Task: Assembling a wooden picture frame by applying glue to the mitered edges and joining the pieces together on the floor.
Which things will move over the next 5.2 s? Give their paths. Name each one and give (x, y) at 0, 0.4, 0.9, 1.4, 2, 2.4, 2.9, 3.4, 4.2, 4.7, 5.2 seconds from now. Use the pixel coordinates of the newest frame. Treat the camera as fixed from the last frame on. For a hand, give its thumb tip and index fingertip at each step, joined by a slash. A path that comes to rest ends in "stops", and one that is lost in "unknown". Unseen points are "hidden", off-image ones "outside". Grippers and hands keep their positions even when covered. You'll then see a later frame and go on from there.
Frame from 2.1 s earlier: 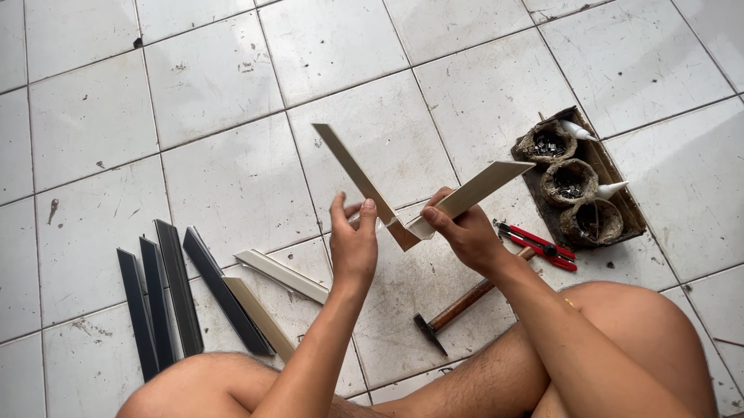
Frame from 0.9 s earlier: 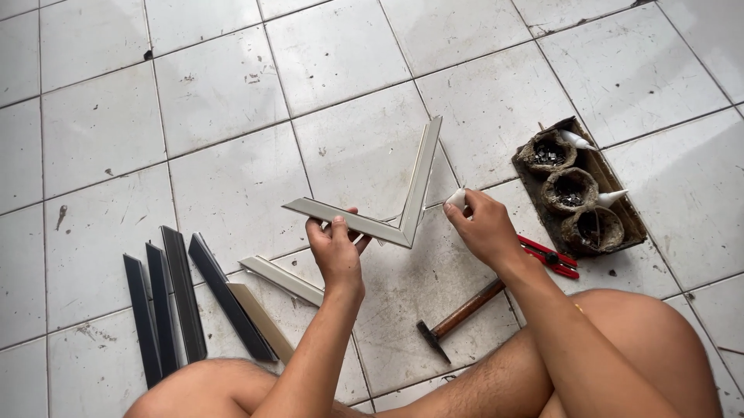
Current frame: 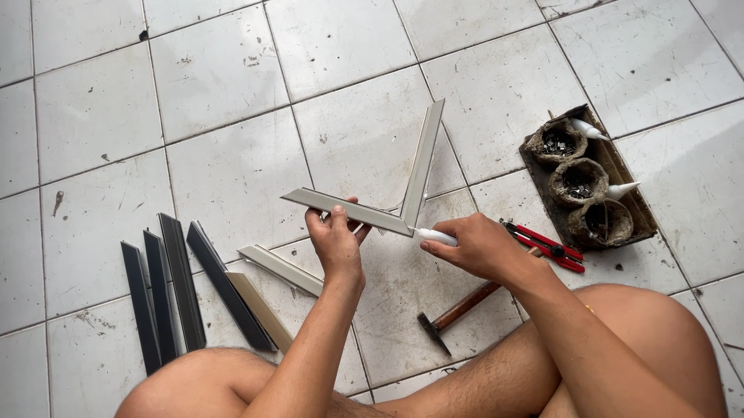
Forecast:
L-shaped beige frame half: (405, 225) (406, 226) (406, 227) (398, 216) (407, 217) (425, 227) (423, 232) (423, 231) (429, 221) (436, 223) (440, 225)
small white glue bottle: (438, 237) (439, 235) (438, 235) (487, 185) (503, 193) (492, 194) stops
left hand: (336, 210)/(323, 203) (337, 210)/(324, 203) (337, 211)/(324, 204) (326, 211)/(315, 207) (343, 195)/(329, 184) (403, 204)/(370, 179) (366, 191)/(382, 198) (368, 189)/(382, 195) (408, 232)/(412, 199) (424, 228)/(418, 212) (423, 224)/(418, 209)
right hand: (429, 247)/(433, 247) (430, 245)/(430, 240) (431, 247)/(430, 241) (478, 187)/(477, 182) (488, 195)/(500, 170) (448, 203)/(431, 189) (457, 184)/(425, 200) (457, 179)/(423, 196) (472, 169)/(434, 189) (474, 167)/(439, 191) (476, 168)/(442, 193)

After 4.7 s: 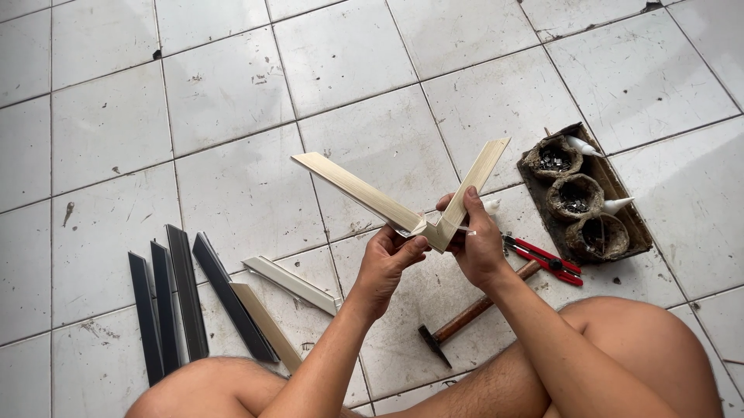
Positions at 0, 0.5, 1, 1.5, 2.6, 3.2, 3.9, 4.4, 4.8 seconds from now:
left hand: (423, 240)/(418, 224) (423, 236)/(418, 221) (440, 248)/(418, 224) (438, 246)/(415, 215) (425, 240)/(424, 219) (439, 245)/(429, 230) (407, 227)/(426, 236) (368, 219)/(418, 215) (371, 209)/(392, 206)
right hand: (472, 181)/(439, 204) (474, 182)/(441, 206) (472, 184)/(438, 207) (472, 184)/(439, 203) (472, 185)/(445, 205) (470, 185)/(443, 205) (471, 185)/(445, 207) (471, 184)/(441, 209) (459, 192)/(428, 211)

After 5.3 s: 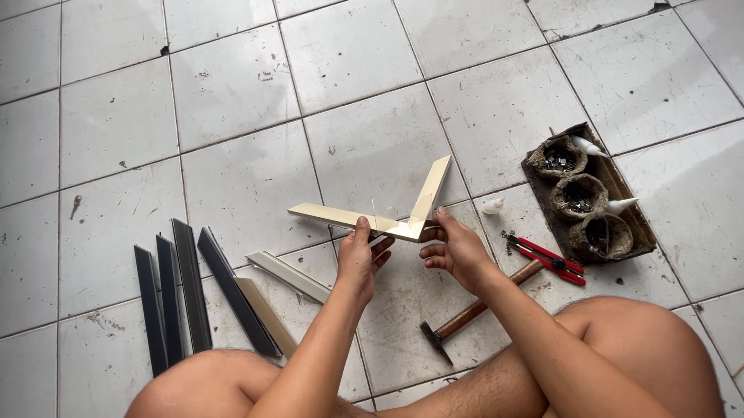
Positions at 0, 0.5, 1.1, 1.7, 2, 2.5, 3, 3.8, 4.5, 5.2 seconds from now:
longer beige mitered frame strip: (267, 318) (267, 318) (267, 318) (267, 318) (267, 318) (238, 269) (335, 288) (385, 279) (374, 294) (383, 292)
left hand: (360, 221)/(374, 225) (368, 220)/(346, 222) (169, 246)/(255, 267) (228, 240)/(237, 238) (225, 244)/(232, 240) (242, 227)/(251, 222) (386, 294)/(379, 270) (394, 285)/(394, 270) (398, 282)/(403, 267) (403, 293)/(413, 276)
right hand: (442, 207)/(422, 223) (418, 251)/(414, 245) (440, 246)/(443, 271) (323, 330)/(323, 317) (301, 320)/(301, 299) (291, 297)/(312, 285) (386, 295)/(387, 270) (441, 253)/(463, 242) (403, 279)/(412, 264) (462, 233)/(445, 253)

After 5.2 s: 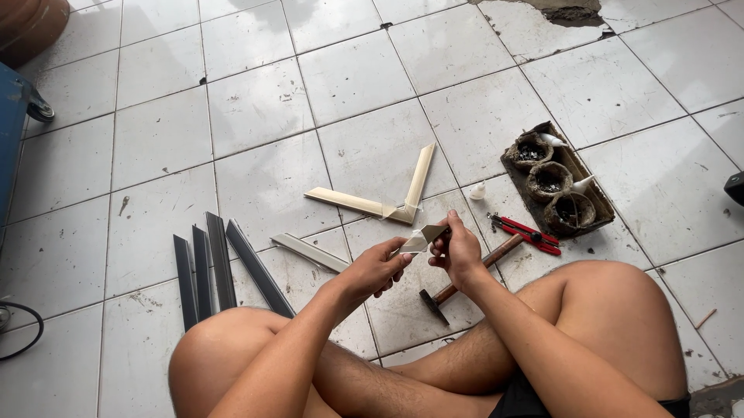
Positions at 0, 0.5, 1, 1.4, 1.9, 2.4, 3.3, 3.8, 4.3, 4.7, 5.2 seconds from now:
longer beige mitered frame strip: (387, 262) (382, 268) (383, 254) (386, 254) (370, 251) (366, 234) (344, 232) stops
shorter beige mitered frame strip: (314, 253) (314, 253) (314, 253) (314, 253) (314, 253) (314, 253) (365, 262) (385, 255) (393, 265) (396, 262) (389, 210)
left hand: (404, 256)/(412, 247) (403, 248)/(410, 240) (398, 256)/(403, 243) (396, 258)/(403, 244) (395, 251)/(389, 253) (326, 223)/(325, 211) (368, 233)/(377, 219) (384, 264)/(390, 255) (387, 271)/(398, 264) (385, 264)/(393, 273) (393, 225)/(375, 233)
right hand: (453, 210)/(440, 229) (451, 207)/(441, 213) (430, 216)/(420, 226) (439, 214)/(419, 227) (433, 221)/(425, 235) (438, 233)/(430, 242) (415, 233)/(418, 247) (396, 250)/(401, 248) (400, 245)/(396, 250) (406, 264)/(412, 265) (404, 242)/(412, 240)

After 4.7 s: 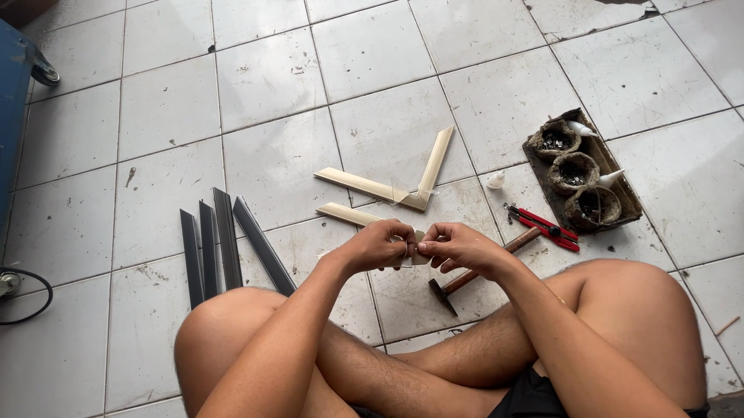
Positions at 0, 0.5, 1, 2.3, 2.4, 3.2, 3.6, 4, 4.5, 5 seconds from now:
longer beige mitered frame strip: (365, 218) (365, 218) (365, 218) (365, 218) (365, 218) (356, 202) (362, 204) stops
shorter beige mitered frame strip: (412, 247) (405, 190) (393, 188) (430, 158) (449, 173) (422, 158) stops
left hand: (399, 248)/(407, 258) (410, 208)/(390, 215) (407, 225)/(398, 222) (425, 197)/(416, 200) (411, 210)/(409, 201) (409, 250)/(411, 235) (417, 247)/(413, 232) stops
right hand: (421, 250)/(426, 250) (420, 227)/(428, 224) (400, 254)/(413, 244) (429, 222)/(434, 228) (447, 214)/(452, 223) (440, 227)/(447, 235) (441, 230)/(446, 234) (440, 227)/(441, 242) stops

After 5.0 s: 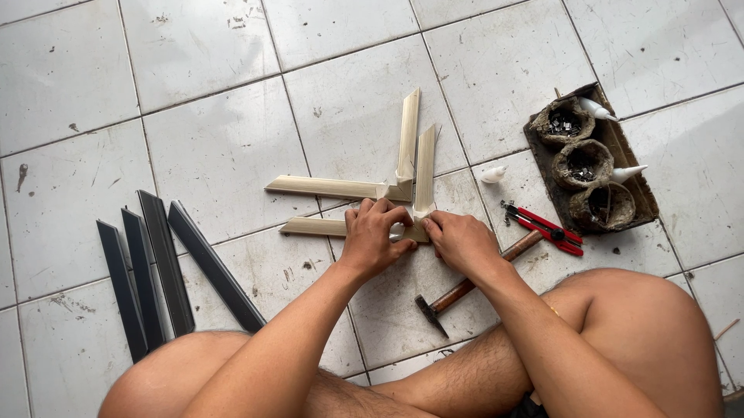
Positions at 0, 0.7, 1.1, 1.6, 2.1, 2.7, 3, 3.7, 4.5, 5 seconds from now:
small white glue bottle: (493, 174) (493, 174) (493, 174) (493, 174) (493, 174) (493, 174) (493, 174) (493, 174) (490, 174) (448, 251)
left hand: (408, 244)/(405, 228) (409, 244)/(404, 228) (409, 245)/(404, 227) (410, 245)/(405, 226) (413, 244)/(406, 229) (412, 245)/(423, 229) (411, 245)/(424, 232) (413, 244)/(426, 228) stops
right hand: (430, 224)/(432, 241) (429, 224)/(434, 239) (428, 224)/(432, 239) (428, 225)/(434, 238) (425, 228)/(431, 247) (426, 251)/(429, 253) (444, 262)/(435, 255) (537, 180)/(557, 222) (484, 180)/(486, 177) (453, 268)/(464, 258)

